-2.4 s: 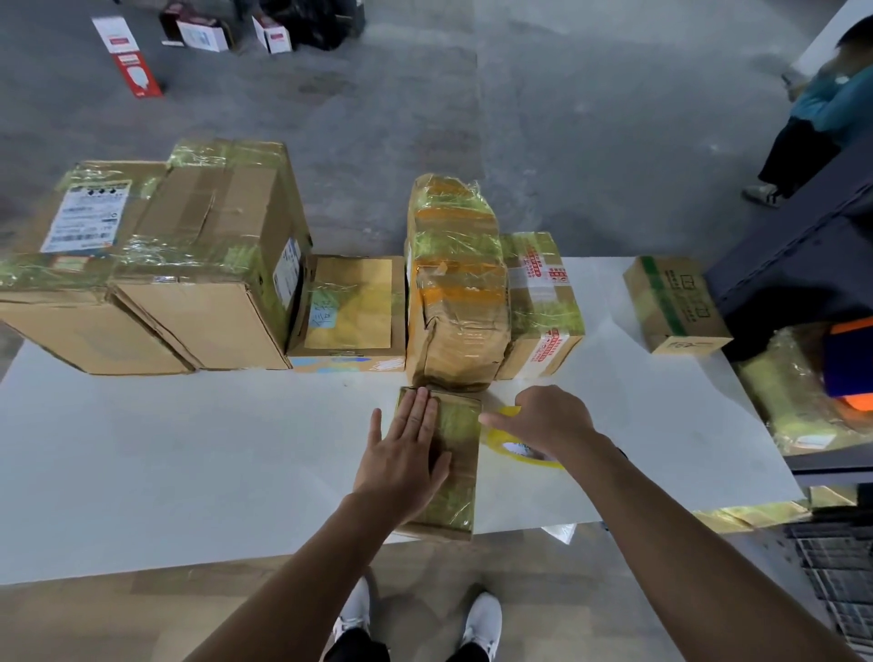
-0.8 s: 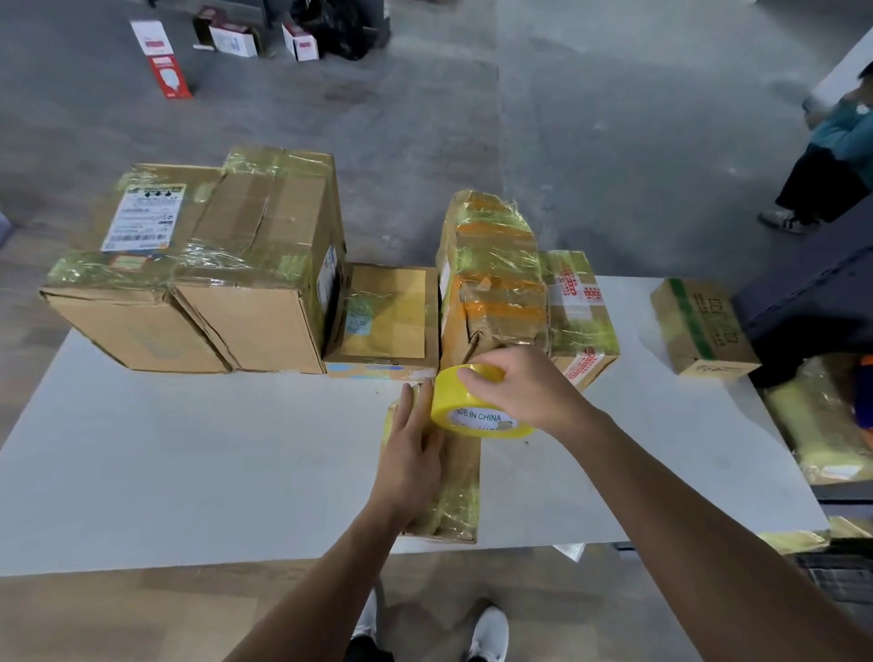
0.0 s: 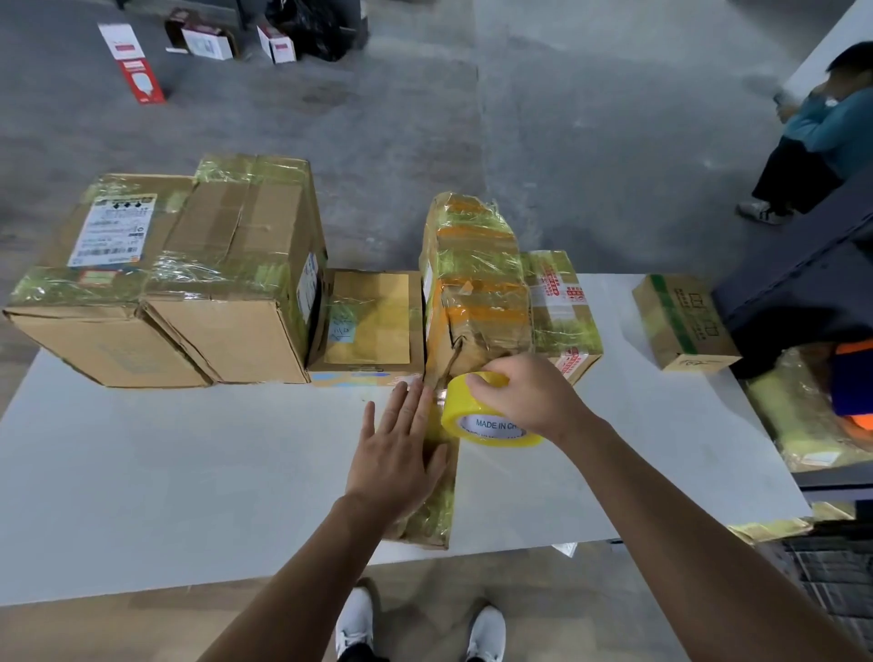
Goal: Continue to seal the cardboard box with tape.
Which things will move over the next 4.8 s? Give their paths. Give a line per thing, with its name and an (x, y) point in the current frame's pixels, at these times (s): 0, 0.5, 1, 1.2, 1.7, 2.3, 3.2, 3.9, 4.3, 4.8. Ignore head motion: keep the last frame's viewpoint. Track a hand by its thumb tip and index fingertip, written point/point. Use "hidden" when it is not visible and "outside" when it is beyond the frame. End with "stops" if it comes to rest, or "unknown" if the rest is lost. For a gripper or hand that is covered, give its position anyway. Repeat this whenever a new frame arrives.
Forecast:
small cardboard box wrapped in yellowish tape: (419, 478) (415, 471) (413, 479) (412, 472) (438, 480) (428, 480) (437, 483) (438, 481) (420, 475) (425, 476)
yellow tape roll: (491, 412) (513, 435) (505, 444) (501, 432) (490, 416) (469, 408) (512, 435) (526, 465) (524, 467) (523, 452)
left hand: (444, 443)/(424, 390) (435, 438)/(429, 386) (460, 461)/(436, 391) (443, 447)/(422, 386) (432, 436)/(424, 381) (402, 443)/(406, 376) (419, 447)/(432, 389) (443, 449)/(441, 393) (497, 488)/(454, 453) (476, 469)/(448, 401)
right hand: (471, 375)/(507, 399) (486, 398)/(494, 402) (473, 406)/(497, 428) (470, 397)/(502, 419) (467, 386)/(483, 391) (451, 387)/(453, 392) (478, 398)/(504, 416) (482, 422)/(517, 438) (480, 423)/(514, 432) (493, 418)/(524, 443)

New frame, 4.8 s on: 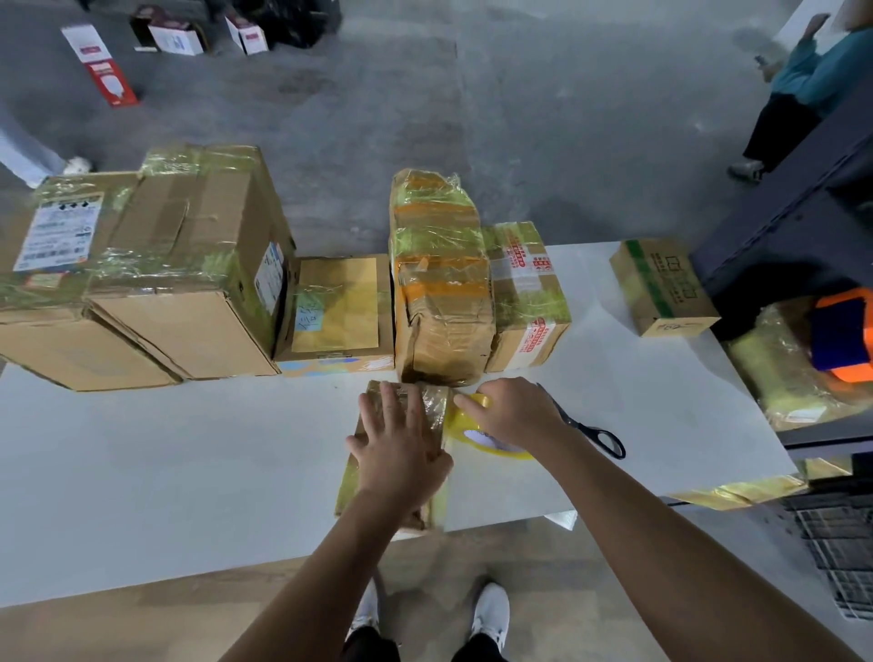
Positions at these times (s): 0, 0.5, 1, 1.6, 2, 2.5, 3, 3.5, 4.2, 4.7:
small cardboard box wrapped in yellowish tape: (393, 457) (417, 453) (408, 453) (411, 462) (390, 461) (394, 455) (410, 458) (388, 457) stops
yellow tape roll: (491, 427) (473, 386) (486, 392) (478, 395) (484, 406) (480, 415) (451, 389) (415, 391) (408, 391) (421, 393)
left hand: (445, 448)/(414, 381) (415, 434)/(396, 380) (411, 433)/(388, 385) (426, 433)/(409, 383) (410, 422)/(393, 369) (445, 435)/(398, 370) (402, 425)/(366, 380) (372, 425)/(352, 375) (378, 433)/(366, 398) (401, 433)/(381, 380)
right hand: (459, 395)/(492, 418) (452, 364)/(491, 381) (450, 364)/(477, 375) (446, 357)/(477, 374) (448, 371)/(471, 382) (442, 386)/(473, 394) (427, 361)/(455, 377) (389, 366)/(431, 383) (384, 364)/(434, 377) (381, 365)/(433, 376)

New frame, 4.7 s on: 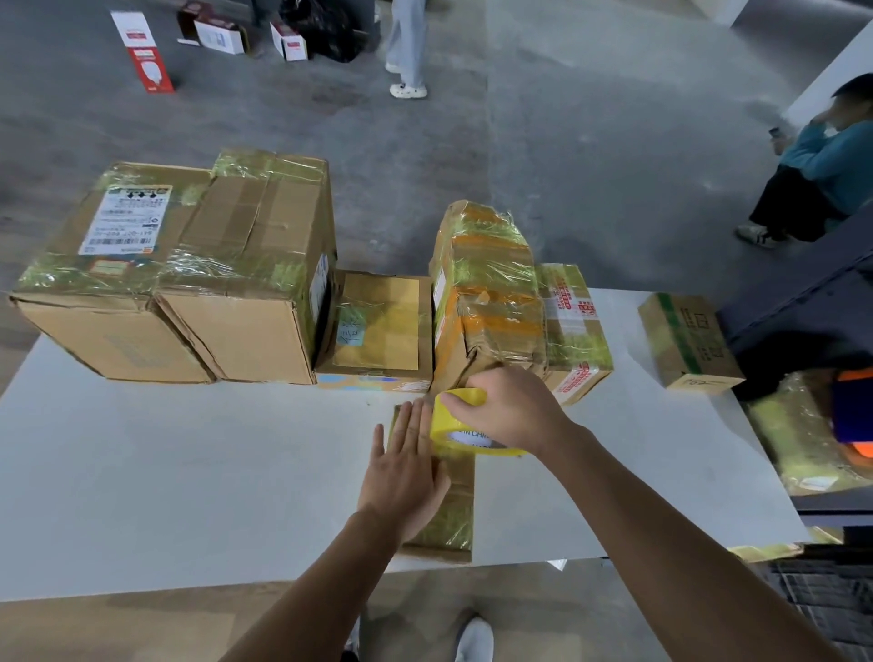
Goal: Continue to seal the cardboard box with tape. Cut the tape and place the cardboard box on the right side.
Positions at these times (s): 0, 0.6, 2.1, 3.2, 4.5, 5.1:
small cardboard box wrapped in yellowish tape: (435, 485) (439, 482) (406, 467) (396, 445) stops
yellow tape roll: (476, 424) (519, 439) (521, 475) (532, 473) (495, 495) (492, 514)
black-handled scissors: (624, 486) (624, 486) (624, 486) (615, 476) (591, 432) (548, 447)
left hand: (444, 461)/(426, 405) (448, 454)/(431, 402) (492, 481)/(494, 424) (593, 486)/(590, 465) (484, 472)/(480, 472) (482, 486)/(481, 483)
right hand: (440, 392)/(488, 409) (485, 411)/(508, 422) (503, 426)/(514, 448) (606, 488)/(610, 477) (569, 440)/(558, 430) (531, 454)/(522, 446)

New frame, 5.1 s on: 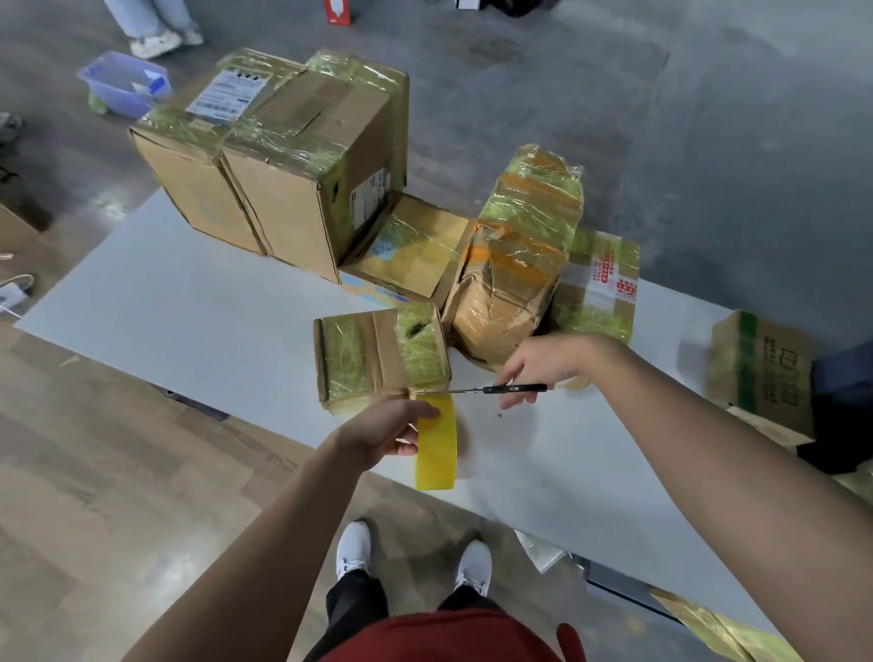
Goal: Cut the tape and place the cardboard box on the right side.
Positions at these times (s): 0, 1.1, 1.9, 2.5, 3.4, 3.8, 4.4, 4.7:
small cardboard box wrapped in yellowish tape: (381, 355) (381, 355) (381, 355) (381, 355) (381, 355) (381, 355) (373, 383) (385, 401)
yellow tape roll: (435, 442) (421, 445) (417, 451) (517, 457) (522, 456) (531, 462) stops
black-handled scissors: (495, 389) (477, 393) (481, 402) (574, 457) (564, 452) stops
left hand: (436, 414)/(437, 412) (425, 415)/(428, 414) (426, 413)/(427, 411) (510, 430)/(508, 434) (527, 411)/(544, 411) (444, 337)/(467, 343) (404, 354)/(383, 324) (399, 342)/(376, 335)
right hand: (493, 402)/(493, 396) (484, 408)/(483, 405) (483, 417)/(482, 406) (562, 485)/(588, 477) (575, 431)/(575, 428) (485, 375)/(487, 379) (435, 366)/(457, 361) (403, 348)/(462, 357)

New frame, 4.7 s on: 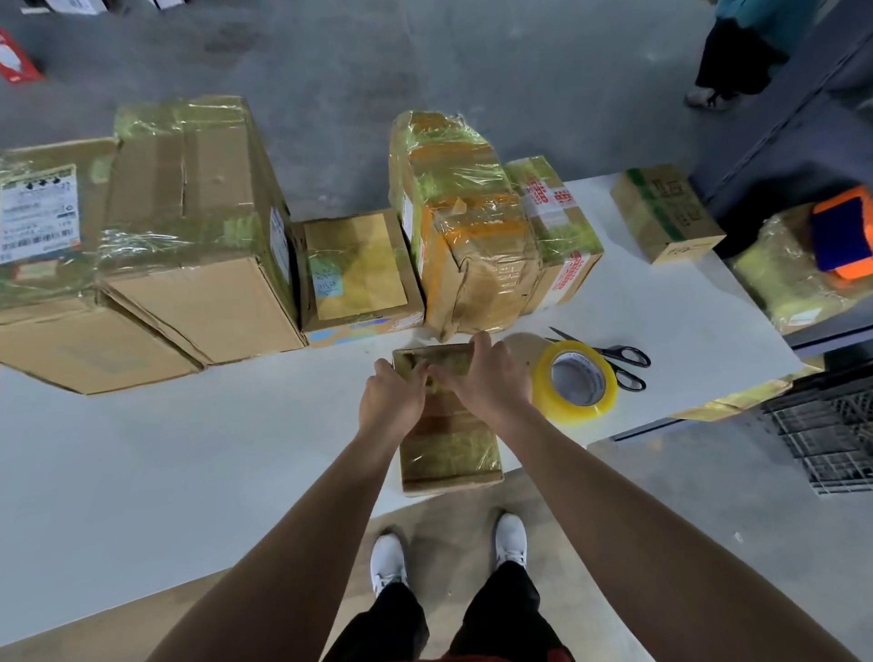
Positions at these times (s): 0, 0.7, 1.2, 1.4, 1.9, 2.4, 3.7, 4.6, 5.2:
small cardboard box wrapped in yellowish tape: (447, 418) (470, 410) (461, 415) (458, 414) (457, 414) (471, 406) (444, 424) (449, 423) (472, 379)
left hand: (422, 360)/(386, 368) (412, 368)/(410, 383) (421, 349)/(418, 355) (428, 354)/(422, 364) (414, 346)/(429, 379) (409, 346)/(430, 376) (400, 370)/(375, 359) (448, 385)/(439, 373) (441, 317)/(435, 326)
right hand: (432, 362)/(478, 336) (480, 337)/(495, 333) (448, 349)/(484, 341) (442, 349)/(482, 346) (470, 334)/(473, 364) (465, 320)/(478, 342) (458, 342)/(463, 370) (472, 393)/(463, 385) (502, 331)/(493, 332)

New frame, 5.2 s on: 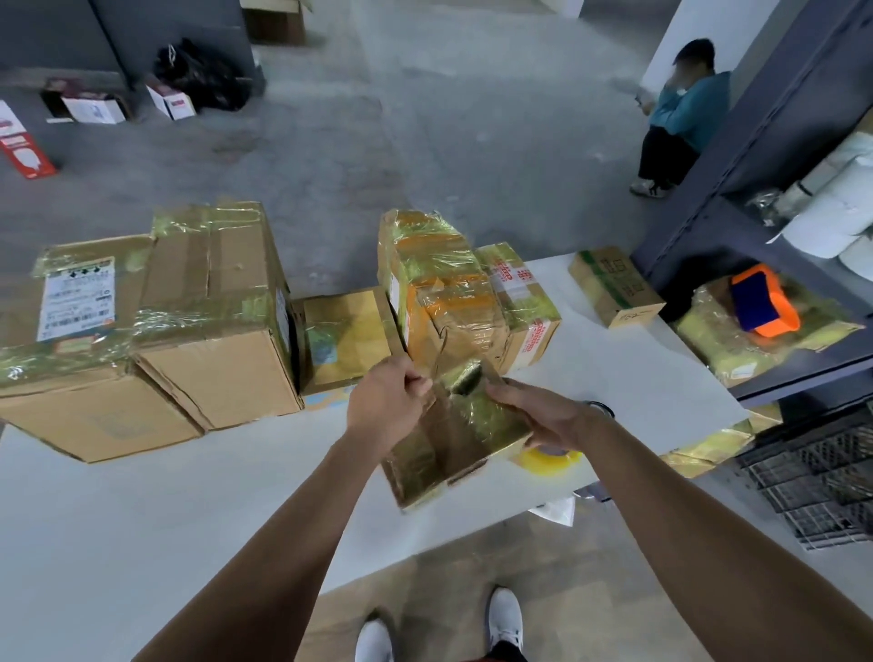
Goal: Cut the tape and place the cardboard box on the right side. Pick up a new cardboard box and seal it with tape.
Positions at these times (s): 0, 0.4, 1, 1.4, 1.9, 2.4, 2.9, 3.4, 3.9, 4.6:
small cardboard box wrapped in yellowish tape: (454, 430) (503, 389) (603, 309) (605, 273) (576, 276) (570, 289) (577, 287) stops
cardboard box with red-and-white printed tape: (520, 303) (520, 303) (520, 303) (520, 303) (520, 303) (520, 303) (514, 283) (520, 287) (558, 235) (611, 232)
left hand: (426, 374)/(421, 382) (528, 332)/(495, 328) (630, 248)/(574, 262) (619, 223)/(587, 252) (575, 241)/(558, 265) (579, 271)/(580, 279) (550, 249)/(538, 247) (527, 264)/(498, 263) (535, 230)/(528, 217) (577, 211)/(543, 188)
right hand: (477, 385)/(471, 387) (543, 334)/(531, 323) (643, 231)/(636, 245) (657, 216)/(639, 233) (621, 249)/(615, 251) (608, 276)/(602, 258) (559, 254)/(557, 257) (525, 256)/(528, 289) (572, 220)/(572, 235) (636, 190)/(621, 200)

